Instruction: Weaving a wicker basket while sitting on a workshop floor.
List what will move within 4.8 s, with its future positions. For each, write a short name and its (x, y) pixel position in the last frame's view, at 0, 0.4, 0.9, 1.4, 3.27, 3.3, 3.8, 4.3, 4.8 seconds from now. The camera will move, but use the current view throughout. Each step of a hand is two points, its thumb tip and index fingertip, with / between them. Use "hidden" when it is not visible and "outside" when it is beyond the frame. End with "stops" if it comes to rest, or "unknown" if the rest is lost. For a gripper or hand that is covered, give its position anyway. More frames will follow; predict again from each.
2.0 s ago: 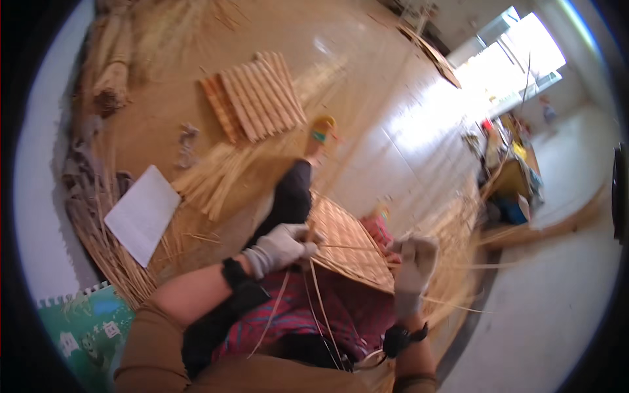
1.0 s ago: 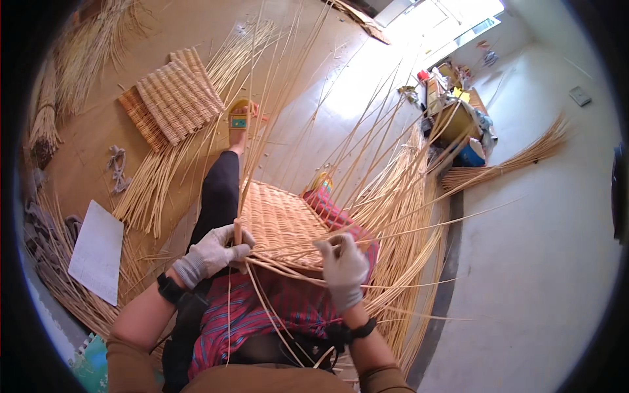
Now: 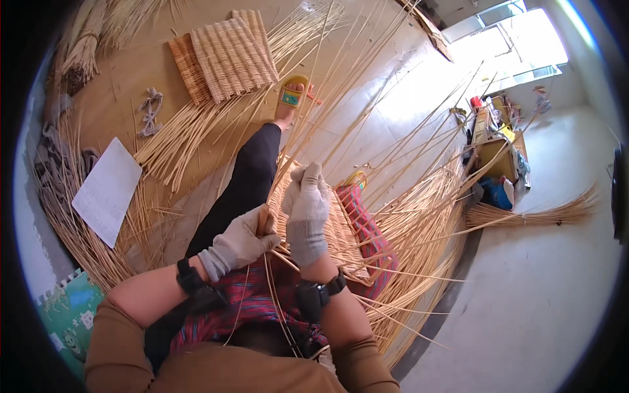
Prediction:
rectangular wicker basket with upright stakes: (324, 226) (307, 212) (306, 214) (312, 226) (309, 224) (310, 225) (307, 221) (306, 226) (293, 221)
left hand: (278, 243)/(273, 230) (283, 241)/(286, 236) (272, 244)/(292, 236) (282, 207)/(303, 237) (281, 238)/(298, 240) (281, 248)/(298, 241) (273, 253)/(289, 244) (285, 260)/(302, 221) (293, 251)/(314, 230)
right hand: (317, 168)/(295, 174) (297, 219)/(294, 205) (297, 211)/(304, 201) (341, 286)/(329, 283) (352, 270)/(361, 259) (352, 269)/(362, 254) (350, 217)/(401, 187) (304, 148)/(300, 153) (311, 249)/(316, 244)

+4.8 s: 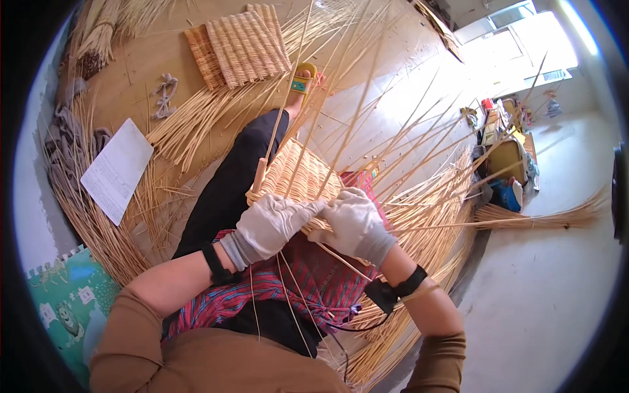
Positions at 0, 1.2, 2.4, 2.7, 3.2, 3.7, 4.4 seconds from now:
rectangular wicker basket with upright stakes: (300, 192) (317, 196) (310, 184) (311, 188) (317, 189) stops
left hand: (299, 222)/(321, 200) (293, 224)/(314, 210) (320, 233)/(331, 224) (321, 234)/(331, 225) (313, 229)/(329, 225) (325, 244)/(345, 226) (333, 249)/(346, 239)
right hand: (317, 222)/(323, 218) (349, 256)/(327, 253) (364, 127)/(358, 127) (354, 253)/(329, 257) (382, 221)/(417, 186) (373, 155)/(369, 144) (366, 262)/(342, 266)

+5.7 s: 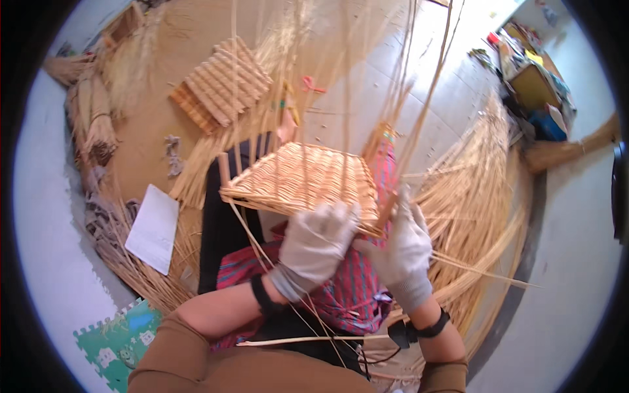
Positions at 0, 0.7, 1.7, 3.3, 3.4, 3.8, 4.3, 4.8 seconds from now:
rectangular wicker basket with upright stakes: (305, 183) (308, 179) (295, 168) (306, 151) (306, 147) (311, 148) (314, 142) (307, 142)
left hand: (338, 235)/(358, 205) (365, 223)/(370, 202) (361, 199)/(352, 190) (242, 179)/(237, 171) (241, 179)/(237, 171) (248, 178)/(242, 171) (251, 173)/(243, 170) (249, 172)/(241, 169)
right hand: (363, 238)/(408, 184) (378, 238)/(382, 220) (363, 192)/(387, 140) (280, 202)/(266, 186) (279, 199)/(266, 179) (300, 183)/(306, 168) (295, 158)/(298, 134) (258, 175)/(263, 165)

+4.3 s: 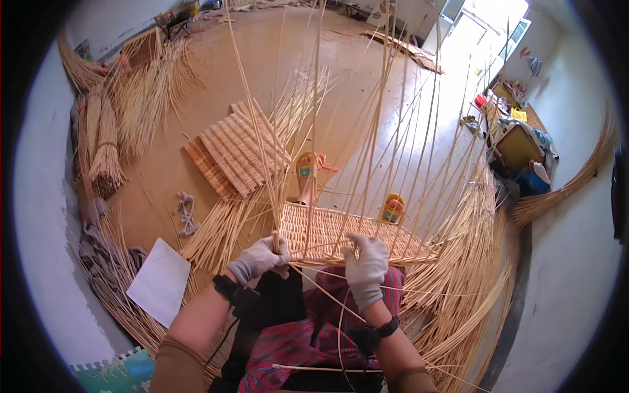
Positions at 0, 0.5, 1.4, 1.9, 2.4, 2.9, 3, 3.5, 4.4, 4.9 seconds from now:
rectangular wicker basket with upright stakes: (349, 237) (341, 235) (344, 236) (338, 233) (335, 234) (333, 235) (335, 234) (331, 231) (338, 231) (337, 231)
left hand: (288, 257)/(280, 254) (286, 256)/(277, 252) (298, 244)/(278, 242) (297, 244)/(279, 247) (273, 244)/(273, 234) (315, 255)/(319, 243) (313, 252)/(318, 242) (305, 249)/(317, 230) (335, 251)/(340, 237) (343, 256)/(355, 239)
right hand: (334, 250)/(338, 230) (298, 261)/(300, 252) (299, 217)/(297, 185) (320, 260)/(324, 231) (323, 257)/(328, 236) (329, 265)/(328, 250) (339, 262)/(343, 249) (357, 222)/(363, 200) (368, 237)/(381, 217) (391, 239)/(396, 224)

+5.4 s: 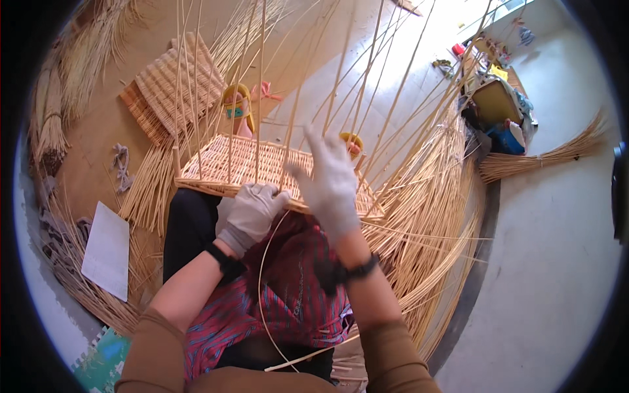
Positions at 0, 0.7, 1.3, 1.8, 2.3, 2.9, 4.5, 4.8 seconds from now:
rectangular wicker basket with upright stakes: (275, 177) (283, 178) (284, 177) (292, 178) (304, 189) (292, 185) (281, 182) (281, 182)
long single wicker strand: hidden hidden hidden hidden hidden (413, 316) (385, 277) (377, 285)
left hand: (276, 208)/(287, 192) (298, 213)/(303, 207) (298, 218)/(312, 200) (315, 217)/(328, 204) (314, 214)/(335, 204) (303, 227)/(317, 216) (324, 250)/(313, 245) (327, 256)/(316, 256)
right hand: (294, 164)/(313, 139) (345, 248)/(342, 234) (365, 209)/(372, 191) (374, 230)/(366, 225) (393, 262)/(396, 249) (392, 321)/(391, 312) (367, 272)/(370, 272) (348, 265)/(351, 267)

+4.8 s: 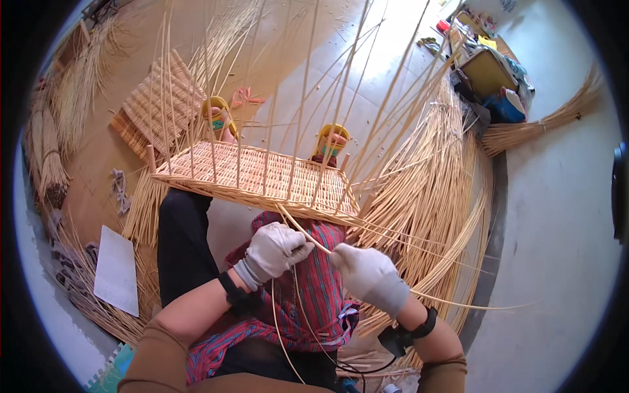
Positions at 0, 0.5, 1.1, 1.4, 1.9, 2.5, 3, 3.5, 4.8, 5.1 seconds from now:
rectangular wicker basket with upright stakes: (260, 180) (263, 179) (273, 179) (275, 179) (273, 176) (281, 183) (257, 195) (254, 191) (251, 182) (236, 210)
long single wicker strand: (369, 275) (398, 248) (419, 247) (429, 246) (447, 245) (431, 237) (427, 262) (412, 264) hidden hidden
left hand: (313, 249)/(300, 250) (311, 218)/(313, 207) (304, 214)/(330, 193) (303, 219)/(330, 201) (306, 206)/(337, 184) (315, 217)/(336, 201) (301, 239)/(320, 222) (305, 246)/(310, 228) (331, 247)/(318, 227) (266, 299)/(254, 289)
right hand: (333, 256)/(338, 258) (362, 242)/(365, 230) (363, 159)/(373, 125) (368, 158)/(404, 124) (409, 240)/(403, 230) (377, 202)/(379, 183) (329, 227)/(372, 182) (319, 252)/(337, 241) (333, 219)/(334, 199) (317, 250)/(333, 216)

